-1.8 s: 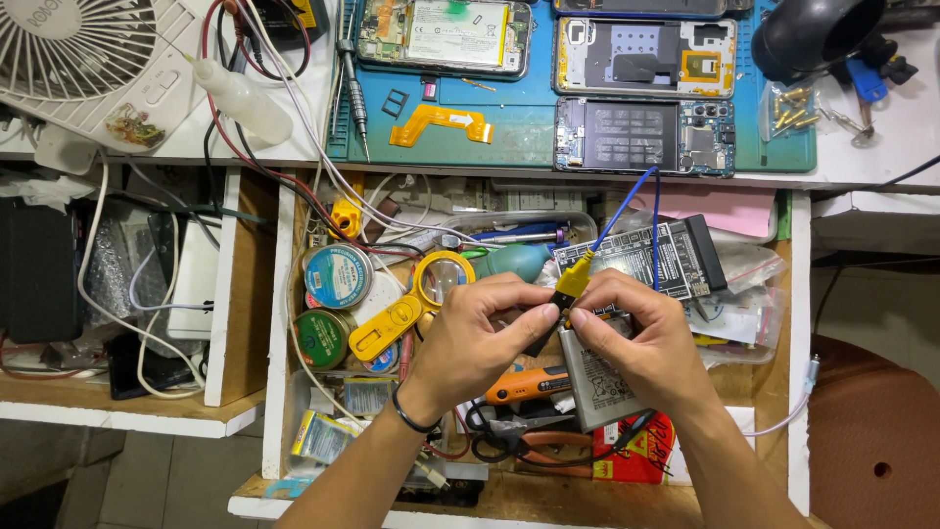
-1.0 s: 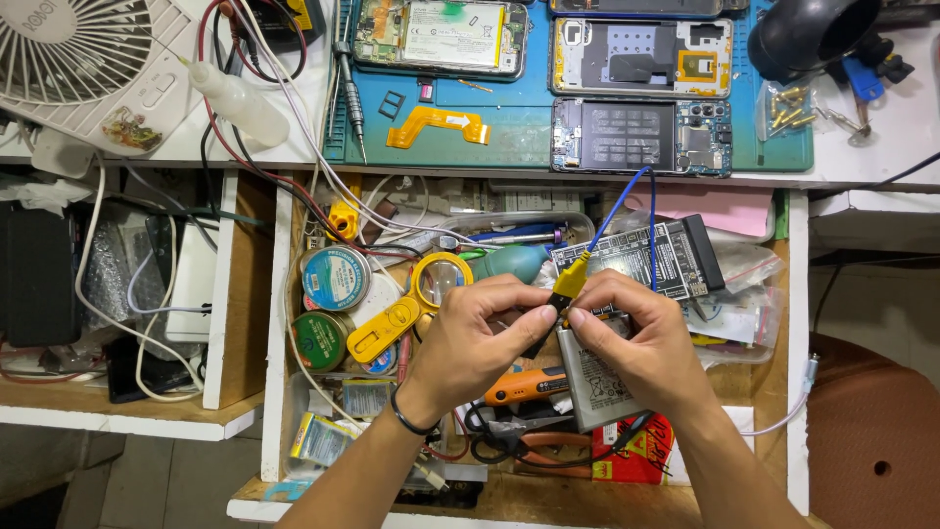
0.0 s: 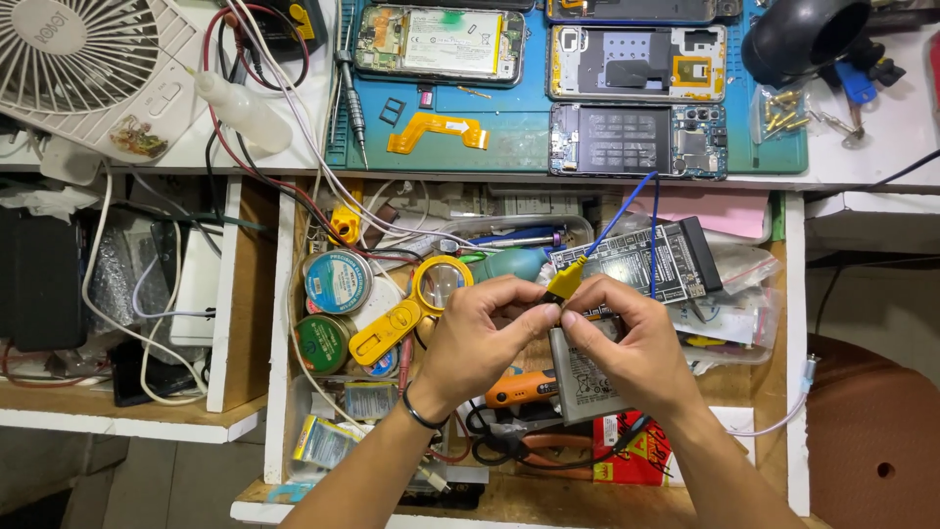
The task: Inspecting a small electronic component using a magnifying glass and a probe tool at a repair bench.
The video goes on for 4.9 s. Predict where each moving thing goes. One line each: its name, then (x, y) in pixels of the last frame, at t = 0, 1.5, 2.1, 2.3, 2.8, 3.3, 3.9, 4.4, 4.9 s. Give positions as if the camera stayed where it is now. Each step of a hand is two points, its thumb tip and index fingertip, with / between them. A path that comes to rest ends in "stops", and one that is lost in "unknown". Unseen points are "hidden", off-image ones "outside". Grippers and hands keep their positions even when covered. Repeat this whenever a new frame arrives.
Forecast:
silver phone battery: (587, 376) (696, 356) (713, 295) (693, 297) (707, 305) (635, 359) (628, 361) (617, 369) (615, 395)
yellow magnifying glass: (414, 309) (414, 309) (414, 309) (414, 309) (414, 309) (414, 309) (398, 285) (577, 280) (573, 292)
opened phone chassis with circuit board: (637, 140) (637, 140) (637, 140) (643, 139) (652, 191) (591, 243) (612, 241) (616, 236) (603, 279)
blue cable with yellow plug and black connector strip: (566, 281) (532, 294) (530, 305) stops
left hand: (552, 308)/(557, 301) (520, 321)/(517, 313) (572, 156)/(536, 156) (573, 156)/(540, 151) (616, 248)/(572, 193) (581, 386)/(507, 279) (407, 326)/(374, 279) (557, 311)/(548, 276) (540, 314)/(526, 282)
right hand: (563, 316)/(563, 325) (675, 282)/(657, 290) (722, 225)/(701, 232) (698, 232)/(684, 235) (707, 237)/(691, 244) (620, 287)/(601, 288) (609, 287)/(595, 297) (592, 302)/(579, 292) (588, 347)/(578, 320)

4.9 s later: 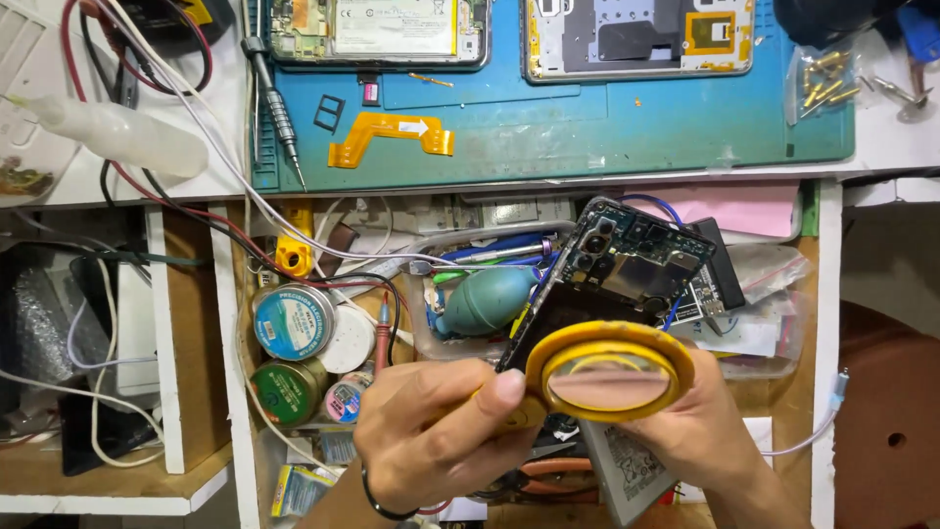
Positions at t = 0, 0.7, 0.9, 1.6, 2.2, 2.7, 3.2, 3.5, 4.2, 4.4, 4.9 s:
silver phone battery: (629, 467) (629, 458) (622, 460) (631, 471) (633, 484) (636, 484) (640, 490) stops
yellow magnifying glass: (573, 385) (568, 375) (562, 359) (566, 380) (570, 404) (574, 412) (579, 417) stops
opened phone chassis with circuit board: (605, 301) (611, 302) (611, 306) (619, 312) (619, 329) stops
left hand: (532, 396)/(509, 384) (530, 401)/(502, 372) (524, 376)/(504, 361) (527, 409)/(497, 381) (532, 429)/(499, 398) (519, 427)/(504, 405) stops
right hand: (593, 407)/(579, 366) (595, 400)/(587, 382) (589, 401)/(572, 374) (607, 420)/(588, 394) (622, 447)/(599, 420) (605, 436)/(598, 429) (590, 442)/(593, 429) (595, 446)/(598, 435) (602, 437)/(595, 429) (605, 440)/(595, 431) (593, 443)/(591, 431)

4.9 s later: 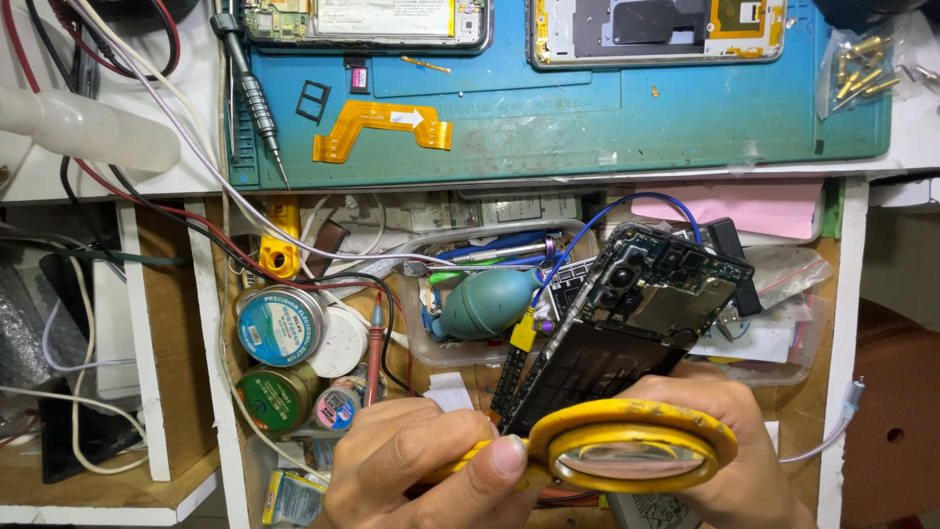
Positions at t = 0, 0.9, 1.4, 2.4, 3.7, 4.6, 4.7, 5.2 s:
silver phone battery: (652, 511) (641, 512) (643, 514) (643, 516) (679, 425) (761, 425) (753, 422) (785, 394)
yellow magnifying glass: (592, 451) (592, 455) (594, 458) (596, 461) (411, 513) (529, 479) stops
opened phone chassis with circuit board: (629, 331) (627, 334) (626, 331) (626, 331) (678, 266) (661, 116) (660, 115) (665, 103)
left hand: (524, 451)/(510, 439) (522, 449)/(512, 444) (529, 456)/(514, 447) (533, 471)/(514, 456) (487, 379)/(469, 305) (568, 115)/(552, 98) (570, 109)/(549, 88) (569, 66)/(539, 32)
right hand: (600, 461)/(597, 443) (597, 454)/(587, 440) (600, 466)/(592, 433) (594, 469)/(588, 439) (656, 345)/(639, 344) (764, 340)/(734, 347) (751, 336)/(724, 340) (815, 307)/(789, 317)

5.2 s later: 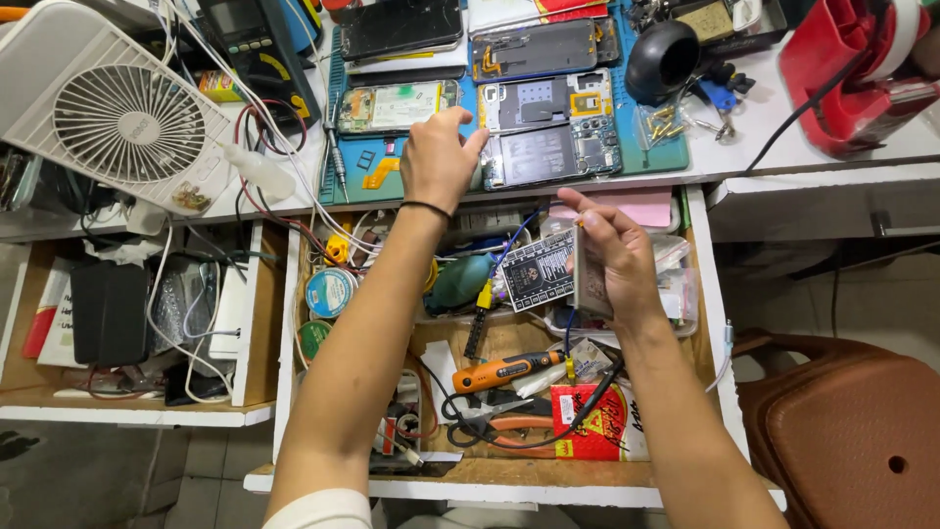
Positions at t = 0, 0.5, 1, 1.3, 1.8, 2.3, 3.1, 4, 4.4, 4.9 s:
silver phone battery: (590, 272) (601, 268) (580, 295) (566, 312) (560, 304) (569, 295) (568, 296) (569, 301) (569, 300) (572, 310)
yellow magnifying glass: (429, 276) (429, 276) (429, 276) (429, 276) (429, 276) (351, 263) (451, 250) (469, 279) stops
black battery activation board with white print: (546, 269) (547, 267) (444, 281) (380, 264) (443, 247) (454, 228) (474, 200) (489, 217) stops
left hand: (482, 132)/(469, 120) (543, 314)/(541, 227) (434, 323)/(442, 233) (402, 305)/(389, 199) (411, 286)/(355, 198) (366, 295)/(352, 271) (450, 291)/(431, 251) (453, 302)/(435, 265) (452, 300)/(433, 266) (455, 302)/(441, 269)
right hand: (587, 216)/(579, 225) (606, 211)/(596, 219) (555, 241)/(547, 252) (534, 260)/(530, 272) (532, 253)/(526, 262) (545, 241)/(539, 254) (557, 242)/(552, 257) (562, 249)/(559, 267) (562, 249)/(559, 265) (562, 254)/(561, 274)

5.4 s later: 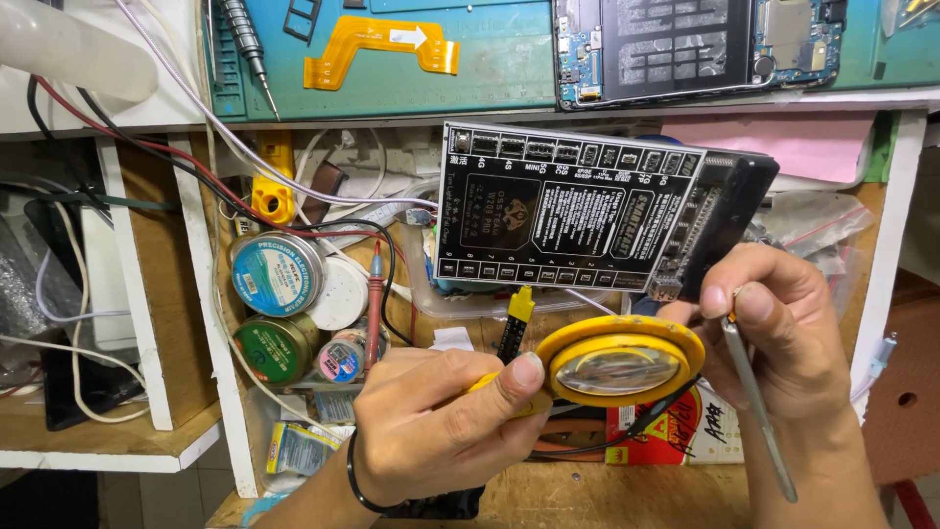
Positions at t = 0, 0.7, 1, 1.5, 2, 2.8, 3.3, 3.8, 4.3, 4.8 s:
silver phone battery: (759, 411) (761, 412) (761, 412) (761, 410) (761, 409) (754, 398) (746, 401) (698, 368) (612, 376) (615, 354)
yellow magnifying glass: (585, 370) (587, 376) (590, 379) (592, 384) (593, 385) (501, 349) (305, 324) (317, 243) (359, 273) (372, 272)
black battery activation board with white print: (598, 212) (598, 214) (599, 213) (599, 214) (600, 213) (591, 211) (576, 223) (506, 231) (519, 235) (529, 241)
left hand: (531, 368)/(531, 361) (537, 374)/(533, 363) (542, 386)/(535, 372) (545, 392)/(537, 372) (545, 394)/(537, 374) (503, 388)/(452, 339) (436, 353)/(387, 325) (421, 268)/(374, 284) (463, 298)/(377, 234) (462, 308)/(410, 263)
right hand: (749, 294)/(715, 310) (752, 297)/(716, 310) (751, 298)/(718, 311) (751, 297)/(720, 313) (751, 297)/(720, 313) (743, 290)/(707, 301) (720, 293)/(693, 307) (655, 292)/(632, 304) (583, 300)/(568, 297) (598, 284)/(596, 286)

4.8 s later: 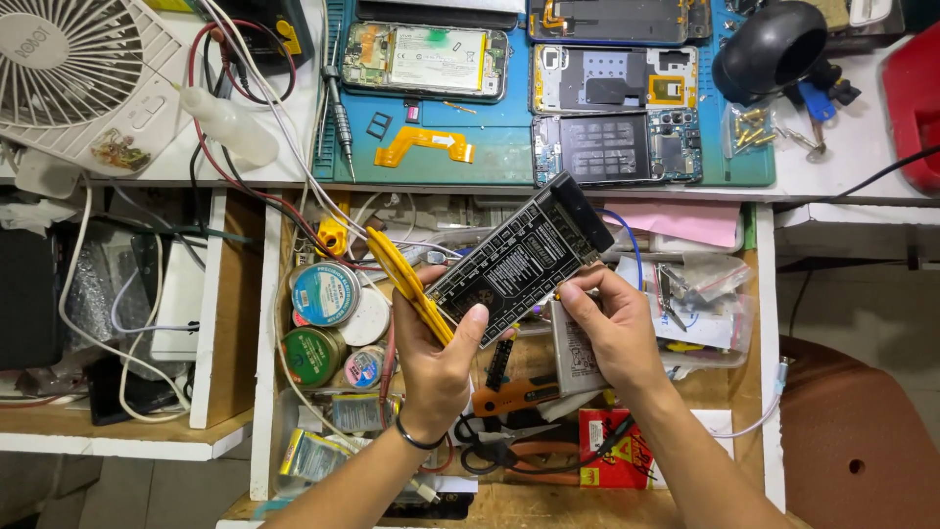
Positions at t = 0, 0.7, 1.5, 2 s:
left hand: (469, 308)/(435, 276) (476, 310)/(445, 276) (475, 312)/(443, 281) (488, 322)/(457, 287)

